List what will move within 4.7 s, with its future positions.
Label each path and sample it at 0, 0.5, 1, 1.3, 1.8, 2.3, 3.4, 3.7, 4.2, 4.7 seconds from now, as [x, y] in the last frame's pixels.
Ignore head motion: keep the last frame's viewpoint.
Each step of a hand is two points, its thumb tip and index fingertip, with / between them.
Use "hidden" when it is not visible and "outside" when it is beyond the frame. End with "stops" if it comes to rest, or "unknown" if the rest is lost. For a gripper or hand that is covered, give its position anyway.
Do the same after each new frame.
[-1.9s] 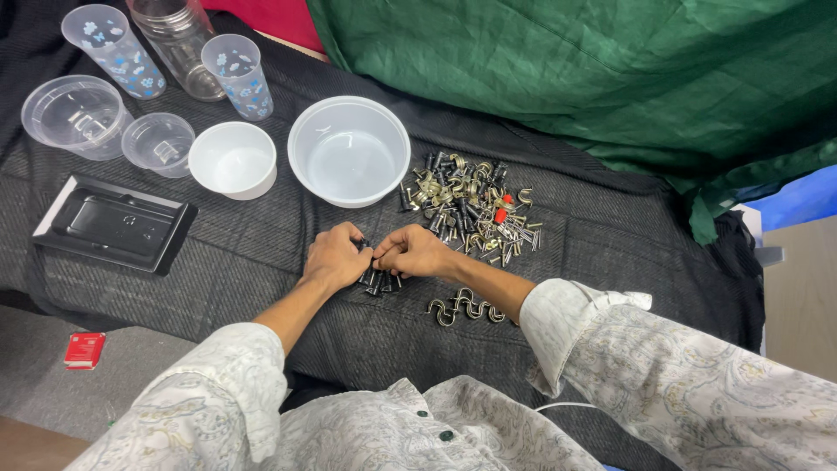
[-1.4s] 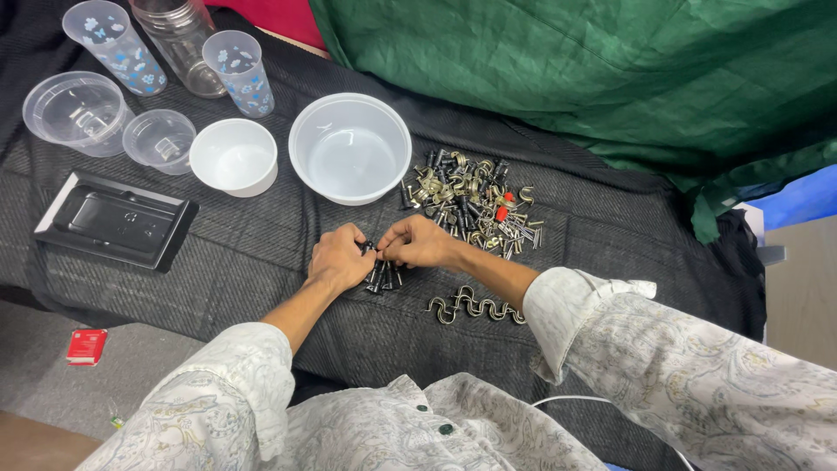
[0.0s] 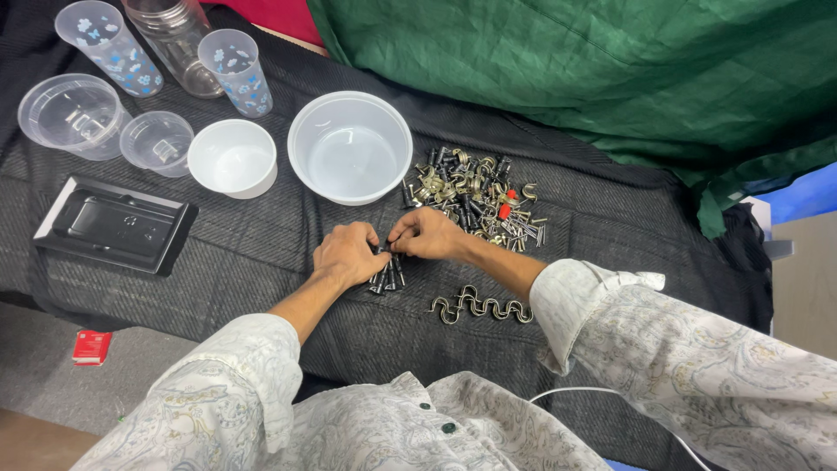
brass U-shaped clip: hidden hidden [449, 198] [443, 198] [440, 187] [437, 253] [472, 335] stops
bunch of metal S-hooks: [477, 307] [477, 307] [477, 307] [477, 307] [477, 307] [477, 307] [477, 307] [480, 326] stops
left hand: [389, 257]/[374, 244] [431, 213]/[430, 200] [444, 214]/[445, 187] [438, 215]/[438, 173] [444, 193]/[441, 186] [435, 265]/[423, 269] [450, 351]/[438, 293] [440, 350]/[438, 293] [448, 342]/[442, 294] [470, 325]/[437, 288]
right hand: [397, 250]/[394, 244] [463, 187]/[466, 184] [453, 205]/[455, 190] [456, 209]/[453, 201] [445, 179]/[444, 185] [447, 256]/[436, 254] [501, 338]/[477, 296] [530, 341]/[482, 293] [515, 338]/[477, 293] [505, 333]/[488, 287]

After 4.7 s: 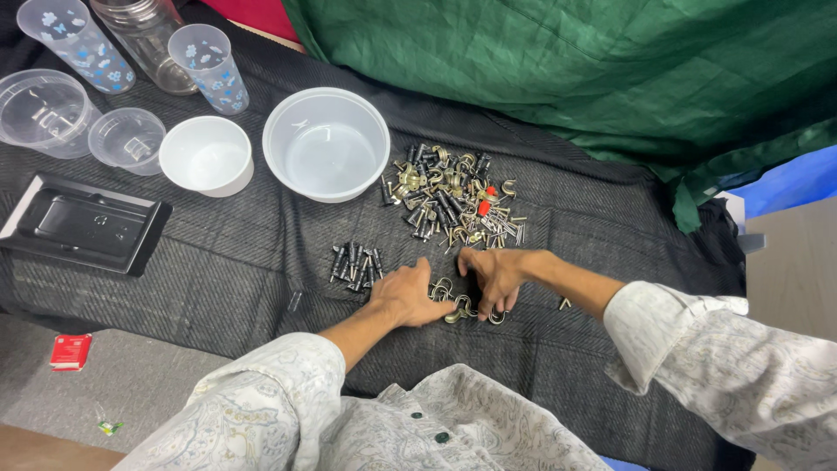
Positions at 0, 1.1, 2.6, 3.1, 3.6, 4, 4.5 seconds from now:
brass U-shaped clip: [452, 317] [492, 286] stops
bunch of metal S-hooks: [459, 304] [496, 278] stops
small silver screw: hidden hidden [439, 219] [500, 239] [549, 284] [555, 301] hidden
left hand: [452, 309]/[419, 274] [445, 229]/[462, 206] [433, 215]/[430, 216] [490, 250]/[494, 223] [526, 319]/[539, 281] [527, 325]/[537, 289] [512, 266]/[509, 243]
right hand: [486, 316]/[469, 272] [513, 213]/[509, 202] [440, 223]/[435, 219] [500, 243]/[509, 244] [546, 290]/[556, 296] [548, 310]/[565, 318] [517, 270]/[527, 259]

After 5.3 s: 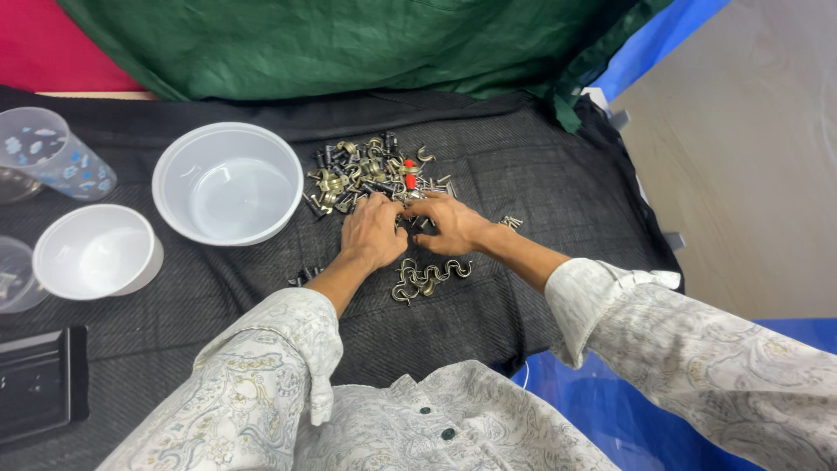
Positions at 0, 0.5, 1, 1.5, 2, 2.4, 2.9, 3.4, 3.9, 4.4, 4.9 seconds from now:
left hand: [402, 231]/[401, 212] [397, 232]/[391, 213] [385, 235]/[377, 207] [386, 233]/[377, 212] [407, 211]/[406, 189] [411, 199]/[408, 188] [413, 192]/[421, 174] [408, 189]/[407, 183] [401, 185]/[399, 170] [370, 179]/[366, 169] [380, 201]/[383, 181]
right hand: [420, 241]/[407, 213] [406, 238]/[397, 215] [398, 234]/[387, 205] [406, 252]/[384, 209] [423, 225]/[410, 181] [431, 231]/[416, 193] [432, 216]/[423, 194] [431, 203]/[421, 191] [420, 201]/[419, 166] [410, 203]/[399, 185] [407, 215]/[394, 197]

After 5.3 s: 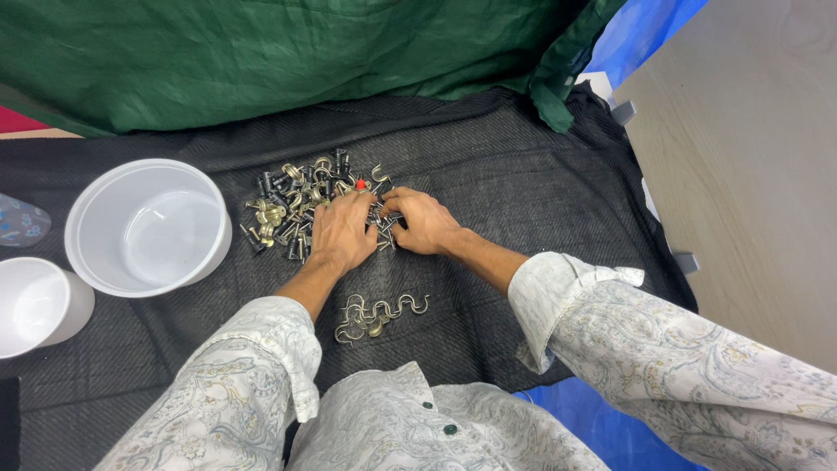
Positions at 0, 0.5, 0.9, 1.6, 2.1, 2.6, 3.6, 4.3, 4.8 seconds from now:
small bunch of silver screws: hidden hidden hidden hidden hidden [383, 242] [386, 228] [483, 248] [493, 257]
left hand: [374, 226]/[372, 199] [370, 230]/[366, 207] [372, 243]/[376, 224] [375, 243]/[381, 226] [369, 247]/[362, 210] [388, 255]/[375, 240] [382, 229]/[374, 229] [480, 258]/[489, 250] [491, 273]/[499, 258]
right hand: [398, 228]/[384, 215] [398, 237]/[389, 226] [402, 247]/[391, 237] [405, 242]/[401, 242] [401, 240]/[395, 231] [401, 239]/[388, 227] [392, 232]/[395, 223] [491, 245]/[484, 239] [502, 256]/[499, 247]

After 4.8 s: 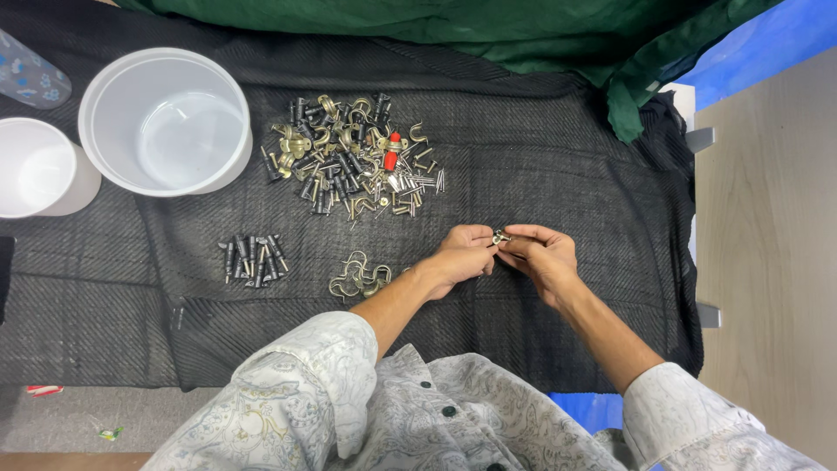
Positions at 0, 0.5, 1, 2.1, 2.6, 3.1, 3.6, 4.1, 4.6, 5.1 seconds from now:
small bunch of silver screws: [500, 238] [508, 240] [526, 237] hidden [523, 257] stops
left hand: [491, 255]/[503, 242] [497, 272]/[513, 249] [502, 268]/[511, 240] [418, 203]/[412, 173] [411, 201]/[406, 173] [401, 198]/[408, 175] [407, 201]/[410, 171] stops
right hand: [508, 241]/[507, 230] [508, 247]/[508, 233] [514, 242]/[513, 226] [435, 214]/[425, 187] [430, 214]/[423, 196] [427, 209]/[425, 196] [434, 215]/[424, 190] [434, 214]/[424, 189] [430, 195]/[428, 183] [429, 196]/[428, 186]

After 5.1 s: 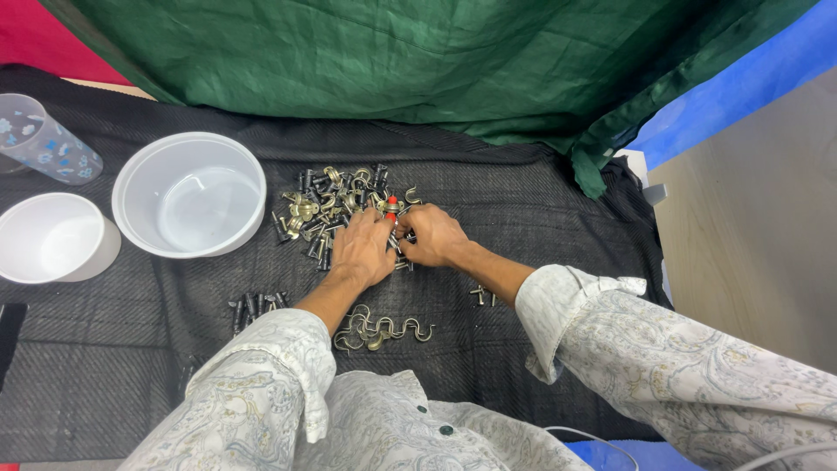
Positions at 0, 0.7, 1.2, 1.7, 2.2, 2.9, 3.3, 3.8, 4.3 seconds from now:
brass U-shaped clip: [392, 207] [392, 207] [384, 212] [376, 212] [372, 224] [393, 322] [389, 321] [380, 323] [381, 324]
left hand: [390, 252]/[387, 228] [385, 251]/[385, 231] [359, 223]/[352, 201] [361, 224]/[358, 202] [382, 230]/[374, 216] [393, 329]/[385, 315] [383, 356]/[374, 328] [369, 358]/[369, 347] [371, 348]/[372, 343]
right hand: [405, 246]/[403, 236] [398, 245]/[400, 240] [389, 233]/[386, 217] [388, 220]/[391, 211] [379, 222]/[381, 225] [405, 315]/[401, 308] [400, 328]/[389, 311] [396, 334]/[392, 330] [394, 331]/[387, 326]

